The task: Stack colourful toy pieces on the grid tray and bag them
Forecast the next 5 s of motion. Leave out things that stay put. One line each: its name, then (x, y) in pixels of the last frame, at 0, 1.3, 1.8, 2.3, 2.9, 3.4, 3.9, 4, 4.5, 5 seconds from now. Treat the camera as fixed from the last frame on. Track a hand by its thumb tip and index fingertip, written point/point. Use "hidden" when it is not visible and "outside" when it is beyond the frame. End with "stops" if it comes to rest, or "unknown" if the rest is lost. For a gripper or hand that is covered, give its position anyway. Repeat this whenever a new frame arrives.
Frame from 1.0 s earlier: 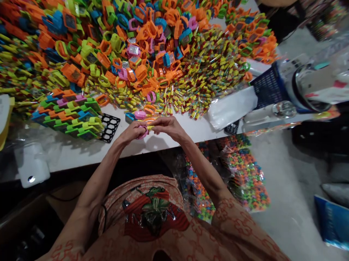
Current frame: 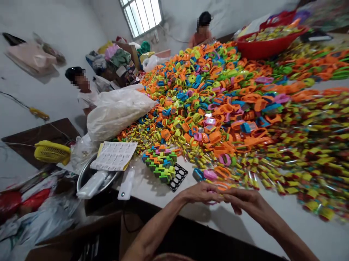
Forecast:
pink toy watch: (212, 198) hidden (200, 184) stops
pink toy watch: hidden hidden (226, 149) (220, 169) (219, 175) (220, 178) (216, 174) (214, 173) (213, 180) (218, 194)
yellow wrapped candy stick: hidden hidden (240, 163) (234, 170) (231, 174) (228, 177) (225, 173) (223, 172) (224, 180) (229, 197)
left hand: (226, 201)/(218, 201) (234, 160)/(236, 159) (220, 147)/(230, 139) (224, 168)/(224, 167) (227, 176)/(222, 173) (231, 178)/(226, 173) (226, 177)/(222, 172) (223, 176)/(221, 171) (225, 184)/(221, 180) (230, 201)/(224, 198)
right hand: (222, 194)/(219, 199) (237, 167)/(238, 168) (239, 166)/(240, 165) (233, 171)/(238, 170) (230, 173)/(230, 171) (228, 171)/(228, 174) (222, 170)/(223, 172) (220, 170)/(221, 171) (223, 178)/(223, 179) (230, 197)/(228, 198)

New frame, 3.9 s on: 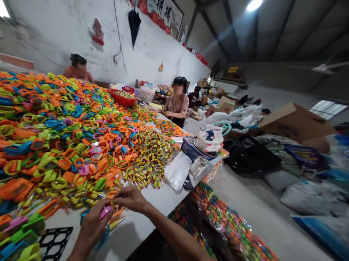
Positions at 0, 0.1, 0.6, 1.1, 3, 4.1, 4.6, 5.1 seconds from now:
pink toy watch: (105, 212) (104, 212) (103, 221) (110, 235) (100, 216) stops
orange toy watch: hidden hidden hidden hidden (111, 175) (109, 223) (98, 232) (90, 237)
yellow wrapped candy stick: (113, 204) (112, 204) (113, 213) (119, 228) hidden hidden hidden hidden
yellow wrapped candy stick: hidden hidden hidden hidden hidden (117, 221) (109, 225) hidden
left hand: (114, 208)/(113, 204) (113, 208)/(112, 204) (115, 216)/(113, 214) (121, 231)/(117, 234) (113, 177)/(107, 184) (106, 221)/(109, 216) (103, 227)/(103, 217) (97, 235)/(98, 227)
right hand: (110, 204)/(112, 204) (108, 204)/(111, 204) (111, 212)/(112, 212) (118, 227)/(119, 229) unknown

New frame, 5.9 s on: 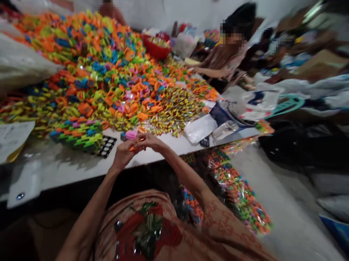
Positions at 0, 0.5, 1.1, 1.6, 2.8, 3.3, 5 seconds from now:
orange toy watch: (133, 148) (136, 155) (135, 150) (133, 152) (129, 145) (130, 149) (140, 142)
yellow wrapped candy stick: hidden (141, 150) (139, 148) (137, 147) (134, 136) (135, 139) hidden
left hand: (140, 149)/(138, 150) (145, 155)/(141, 153) (140, 150)/(140, 149) (137, 151)/(135, 151) (135, 141)/(132, 139) (137, 142)/(136, 142) (135, 142)/(135, 140)
right hand: (133, 148)/(139, 147) (141, 152)/(146, 150) (140, 148)/(139, 147) (131, 149)/(136, 148) (134, 135)/(136, 139) (134, 138)/(139, 141) (164, 132)/(163, 136)

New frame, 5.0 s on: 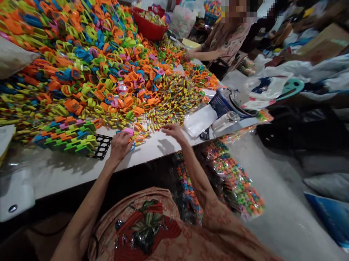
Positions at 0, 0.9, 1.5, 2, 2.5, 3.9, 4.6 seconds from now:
green toy watch: hidden (132, 112) (144, 122) (123, 138) (122, 150) (134, 155) (139, 166)
yellow wrapped candy stick: (162, 128) (345, 132) (215, 128) (129, 134) (134, 145) (139, 148) (144, 161)
left hand: (132, 140)/(132, 137) (132, 113)/(129, 115) (144, 122)/(140, 122) (127, 133)/(128, 138) (129, 145)/(129, 149) (136, 150)/(138, 153) (143, 162)/(140, 165)
right hand: (164, 129)/(162, 132) (343, 132)/(340, 132) (215, 123)/(214, 128) (126, 134)/(128, 135) (130, 141)/(133, 144) (143, 152)/(141, 147) (146, 162)/(144, 161)

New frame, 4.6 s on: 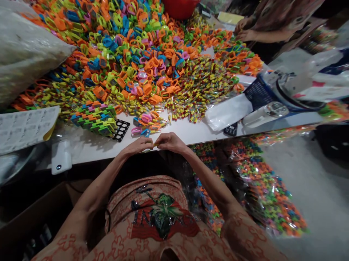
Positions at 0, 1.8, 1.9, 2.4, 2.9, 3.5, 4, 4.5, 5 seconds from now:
pink toy watch: (136, 132) (136, 132) (136, 132) (136, 132) (136, 132) (136, 132) (136, 132) (136, 132) (121, 127)
green toy watch: (147, 147) hidden (120, 115) (114, 120) (112, 124) (112, 124) (112, 124) hidden hidden
blue toy watch: (146, 133) (146, 133) (146, 133) (146, 133) (146, 133) (126, 117) (116, 119) (110, 108) (110, 108)
left hand: (153, 146)/(151, 149) (116, 125)/(117, 115) (117, 126)/(117, 114) (115, 127)/(115, 119) (115, 129)/(114, 120) (114, 129)/(113, 124) (114, 127)/(114, 115) (116, 118)/(111, 109) (108, 124)/(108, 117)

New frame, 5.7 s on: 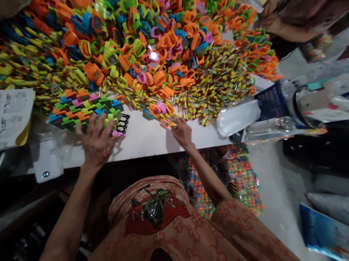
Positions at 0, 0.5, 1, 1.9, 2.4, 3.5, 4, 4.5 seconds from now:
orange toy watch: (165, 123) (150, 122) (126, 120) (118, 131) (118, 131) (118, 131) hidden hidden
orange toy watch: (155, 110) (155, 110) (155, 110) (152, 110) (129, 116) (118, 128) hidden hidden
blue toy watch: (148, 114) (148, 114) (148, 114) (148, 114) (148, 114) (134, 116) (117, 125) (117, 123)
left hand: (117, 134)/(113, 119) (122, 137)/(120, 124) (122, 138)/(118, 124) (125, 133)/(120, 120) (121, 135)/(118, 125) (121, 130)/(118, 120) (116, 134)/(116, 120) (117, 129)/(115, 114)
right hand: (169, 128)/(165, 123) (149, 136)/(148, 134) (124, 132)/(127, 132) (150, 123)/(152, 125) (124, 128)/(126, 128) (125, 126)/(127, 124) (119, 133)/(114, 133) (171, 127)/(167, 124)

